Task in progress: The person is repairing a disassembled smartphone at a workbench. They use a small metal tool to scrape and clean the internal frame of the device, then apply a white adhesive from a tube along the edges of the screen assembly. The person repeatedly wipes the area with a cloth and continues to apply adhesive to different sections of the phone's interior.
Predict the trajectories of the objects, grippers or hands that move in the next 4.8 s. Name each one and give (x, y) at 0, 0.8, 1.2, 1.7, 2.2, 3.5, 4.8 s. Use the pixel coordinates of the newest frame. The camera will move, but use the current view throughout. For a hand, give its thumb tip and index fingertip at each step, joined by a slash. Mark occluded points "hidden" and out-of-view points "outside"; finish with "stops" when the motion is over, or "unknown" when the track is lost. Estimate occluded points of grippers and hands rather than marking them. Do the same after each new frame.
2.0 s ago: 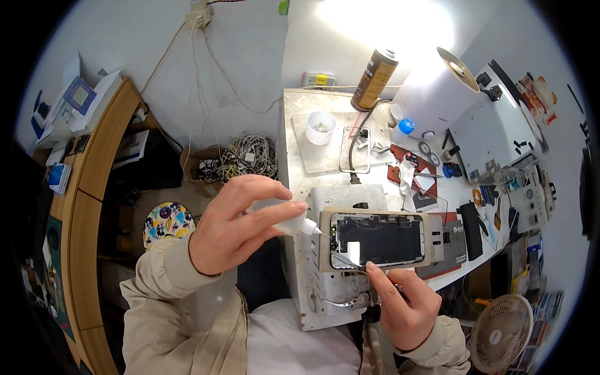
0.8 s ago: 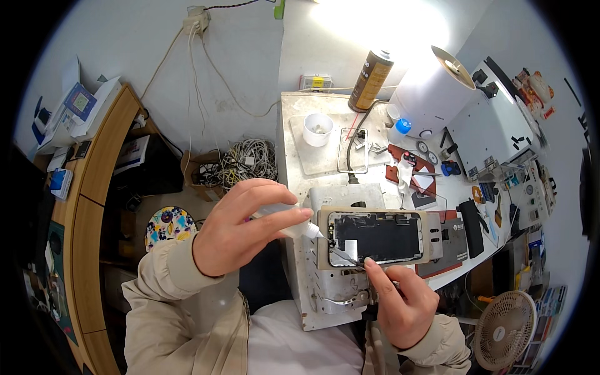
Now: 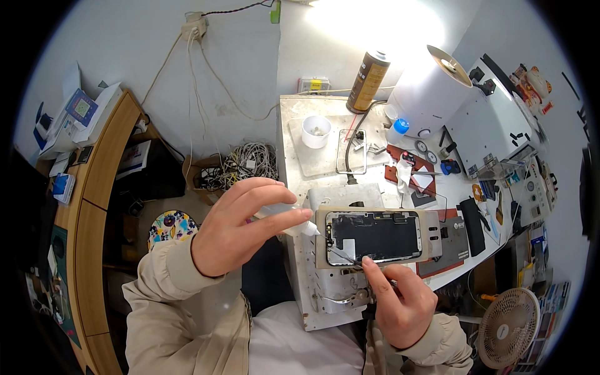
right hand: (383, 287)/(367, 260) (381, 285)/(366, 260) (383, 285)/(368, 260) (380, 284)/(367, 259) (385, 286)/(370, 260) (390, 281)/(373, 256) (394, 280)/(374, 254)

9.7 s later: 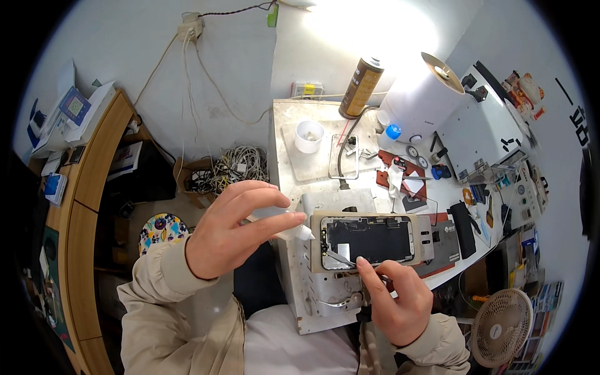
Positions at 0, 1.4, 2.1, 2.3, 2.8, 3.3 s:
clear needle-tip squeeze bottle: (279, 224) hidden (282, 223) (282, 224) (283, 215) (264, 284)
thin metal scraper tool: (354, 265) (351, 267) (350, 267) (349, 265) (349, 265) (442, 241)
right hand: (381, 286)/(364, 261) (371, 294)/(356, 263) (375, 296)/(357, 263) (375, 294)/(357, 260) (373, 293)/(357, 260) (431, 241)/(431, 231)

